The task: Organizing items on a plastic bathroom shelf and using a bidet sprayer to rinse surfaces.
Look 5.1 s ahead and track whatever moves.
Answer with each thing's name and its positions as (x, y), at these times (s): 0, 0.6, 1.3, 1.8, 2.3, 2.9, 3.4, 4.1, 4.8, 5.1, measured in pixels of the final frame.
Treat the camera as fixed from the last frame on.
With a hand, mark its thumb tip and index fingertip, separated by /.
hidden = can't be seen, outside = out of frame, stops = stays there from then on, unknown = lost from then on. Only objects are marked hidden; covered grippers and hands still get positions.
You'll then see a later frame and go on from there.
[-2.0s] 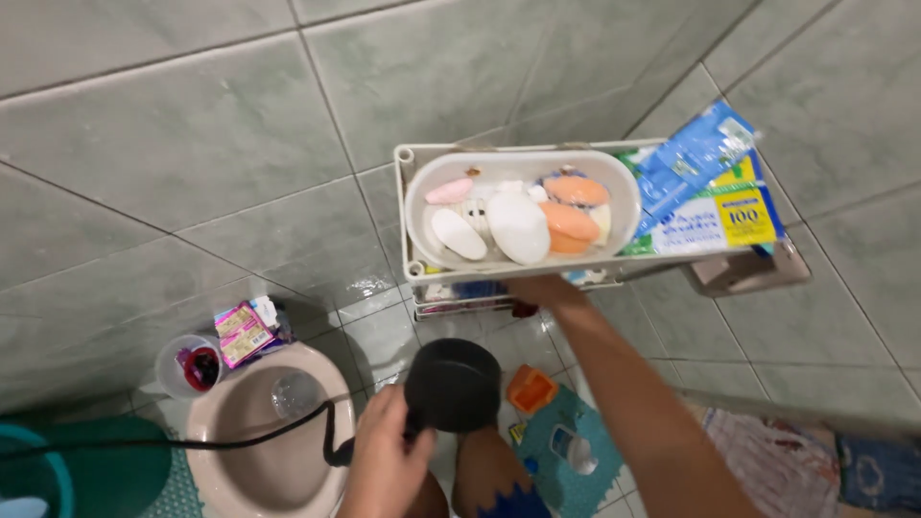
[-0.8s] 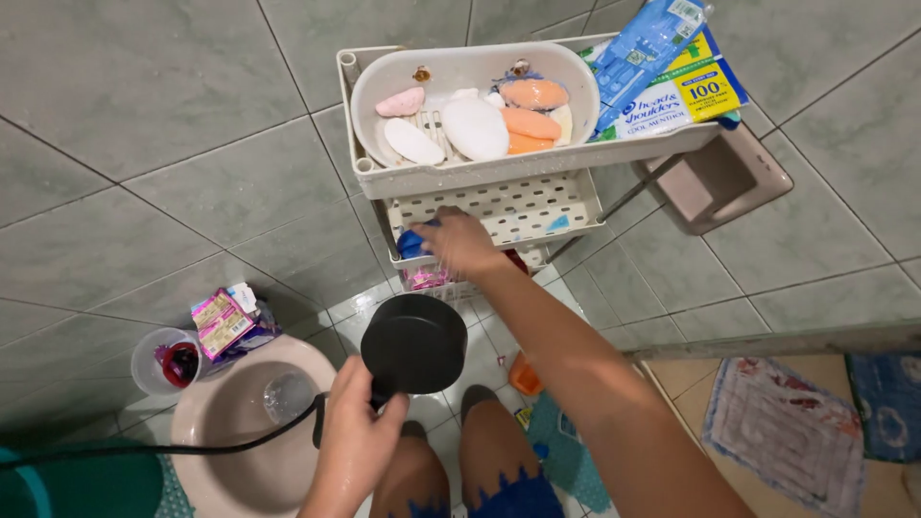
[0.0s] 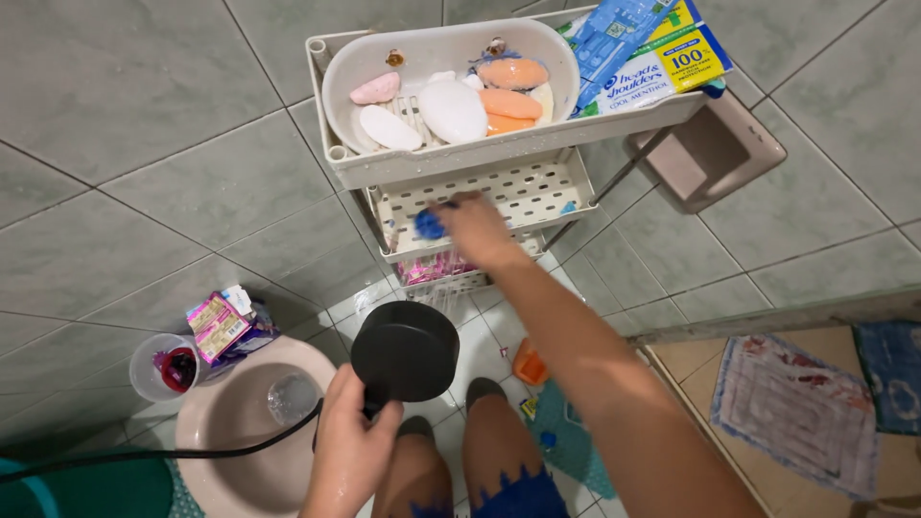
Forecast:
black handheld shower head: (404, 353) (399, 351) (373, 361) (406, 359) (441, 352) (458, 345) (474, 346) (502, 265) (554, 224) (556, 209)
blue scrub brush: (433, 223) (429, 224) (433, 221) (449, 210) (442, 212) (490, 180) (516, 174) (550, 188) (647, 259) (666, 265)
left hand: (395, 400)/(384, 365) (393, 400)/(383, 363) (375, 403)/(353, 361) (402, 398)/(384, 358) (427, 394)/(417, 349) (446, 392)/(433, 339) (452, 392)/(444, 334) (494, 312)/(481, 272) (547, 268)/(529, 242) (553, 255)/(533, 231)
right hand: (453, 218)/(429, 200) (439, 229)/(412, 203) (430, 213)/(433, 212) (470, 206)/(444, 196) (470, 218)/(441, 197) (502, 184)/(489, 175) (526, 183)/(528, 166) (558, 213)/(554, 180) (652, 283)/(660, 257) (671, 286)/(677, 261)

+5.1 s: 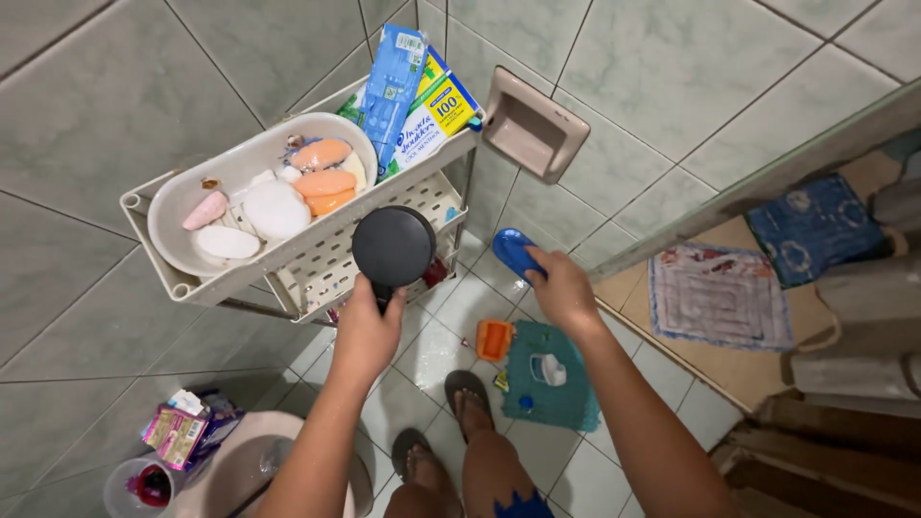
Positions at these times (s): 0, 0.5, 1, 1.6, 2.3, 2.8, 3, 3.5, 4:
black handheld shower head: (393, 248) (317, 299) (257, 356) (253, 372) (249, 388) (275, 358) (282, 362) (350, 283) (389, 242)
blue scrub brush: (518, 253) (403, 224) (355, 267) (363, 251) (374, 233) (381, 228) (399, 217) (404, 226) (535, 244)
left hand: (403, 289)/(382, 273) (324, 346)/(297, 340) (264, 407)/(240, 389) (255, 426)/(225, 393) (254, 442)/(218, 401) (277, 411)/(257, 384) (281, 413)/(260, 381) (354, 322)/(333, 290) (397, 282)/(377, 261)
right hand: (528, 271)/(527, 247) (428, 238)/(409, 213) (372, 268)/(358, 241) (381, 239)/(355, 225) (392, 239)/(378, 217) (391, 218)/(379, 203) (409, 214)/(398, 196) (419, 234)/(418, 218) (545, 262)/(550, 239)

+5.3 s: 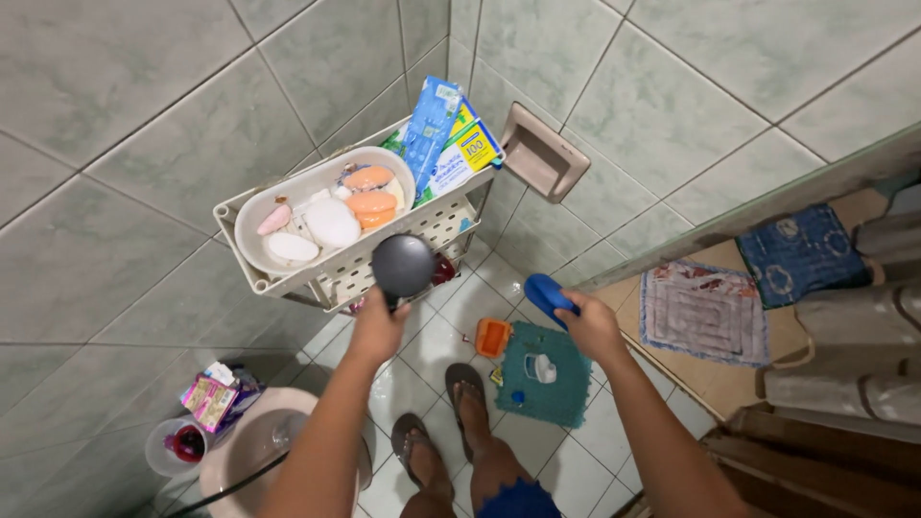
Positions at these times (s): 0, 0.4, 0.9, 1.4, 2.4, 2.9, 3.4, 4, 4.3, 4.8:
black handheld shower head: (403, 266) (356, 286) (348, 305) (343, 307) (408, 245) (438, 271) (335, 295) (422, 238) stops
blue scrub brush: (548, 296) (533, 284) (473, 220) (465, 200) (472, 209) (478, 210) stops
left hand: (406, 306)/(390, 290) (361, 324)/(334, 315) (342, 346)/(317, 324) (342, 349)/(318, 331) (411, 283)/(384, 272) (416, 306)/(404, 280) (341, 339)/(315, 334) (415, 278)/(395, 267) (416, 279)/(397, 267) (422, 276)/(403, 268)
right hand: (557, 312)/(560, 293) (542, 298)/(548, 276) (486, 195)/(500, 164) (466, 156)/(479, 157) (466, 154)/(478, 155) (467, 161)/(480, 162) (467, 159)/(482, 163) (469, 160)/(482, 161) (470, 159)/(482, 163) (467, 162)/(483, 170)

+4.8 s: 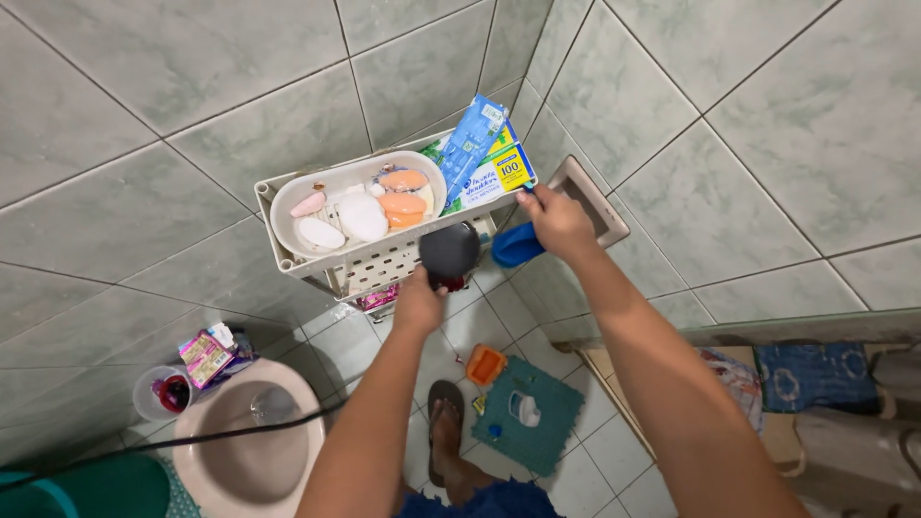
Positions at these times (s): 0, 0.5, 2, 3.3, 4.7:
black handheld shower head: (449, 252) (385, 276) (281, 392) (324, 385) (347, 377)
blue scrub brush: (517, 245) (511, 250) (350, 326) (370, 325) hidden
left hand: (443, 288)/(428, 276) (385, 315)/(363, 310) (262, 444)/(256, 415) (295, 427)/(283, 396) (332, 411)/(322, 373)
right hand: (519, 194)/(530, 204) (514, 199)/(525, 205) (357, 342)/(367, 339) (391, 350)/(389, 328) (418, 298)/(416, 299)

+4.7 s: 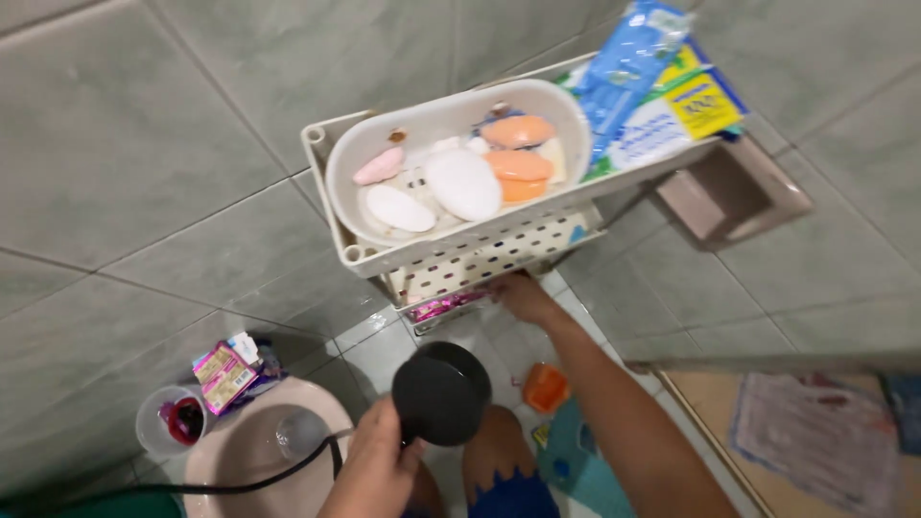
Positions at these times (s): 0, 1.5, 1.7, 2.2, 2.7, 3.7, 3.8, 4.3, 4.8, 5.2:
black handheld shower head: (440, 394) (350, 405) (362, 412) (202, 262) (363, 160) outside outside (575, 34) (460, 13) (298, 130)
white oval tray of soap bars: (458, 163) (683, 286) (647, 314) (506, 251) (511, 290) (680, 371) (702, 367) (730, 367) (718, 347) (678, 327)
left hand: (421, 441)/(408, 388) (348, 479)/(331, 418) (356, 488)/(333, 419) (241, 399)/(176, 327) (364, 308)/(302, 278) (488, 116)/(391, 118) (485, 116)/(391, 119) (555, 151)/(480, 146) (465, 144)/(392, 141) (301, 250)/(222, 255)
right hand: (499, 289)/(494, 291) (802, 236)/(792, 206) (737, 297)/(738, 280) (581, 222)/(579, 214) (585, 262)/(579, 241) (765, 330)/(756, 315) (789, 330)/(780, 305) (820, 346)/(816, 323) (803, 328)/(800, 306) (759, 306)/(753, 290)

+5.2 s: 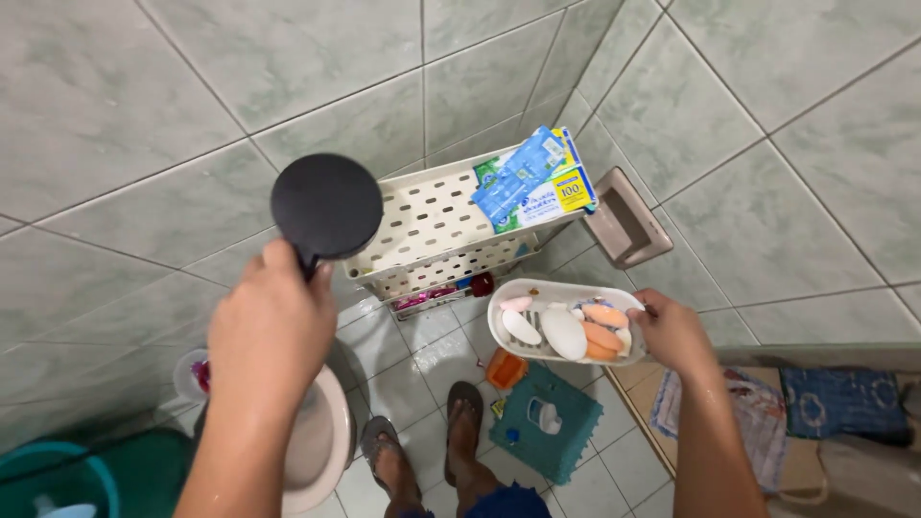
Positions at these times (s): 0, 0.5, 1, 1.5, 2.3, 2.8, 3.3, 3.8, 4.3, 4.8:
black handheld shower head: (327, 207) (203, 276) (95, 401) (99, 438) (101, 503) outside outside outside outside (205, 475)
white oval tray of soap bars: (567, 322) (505, 292) (439, 274) (420, 267) (367, 278) stops
pink and yellow sachet: (238, 343) (238, 343) (238, 343) (238, 343) (238, 343) (238, 343) (238, 343) (201, 349) (197, 376) (200, 372)
left hand: (326, 268)/(286, 269) (239, 336)/(204, 335) (151, 444)/(112, 451) (154, 473)/(118, 473) outside outside outside outside outside outside/(207, 515)
right hand: (631, 311)/(631, 299) (569, 285)/(571, 275) (496, 239)/(491, 227) (463, 229)/(455, 219) (261, 338)/(269, 334) (188, 408)/(196, 417) (245, 362)/(244, 350) (197, 363)/(195, 356) (195, 388)/(177, 374) (247, 332)/(273, 310)

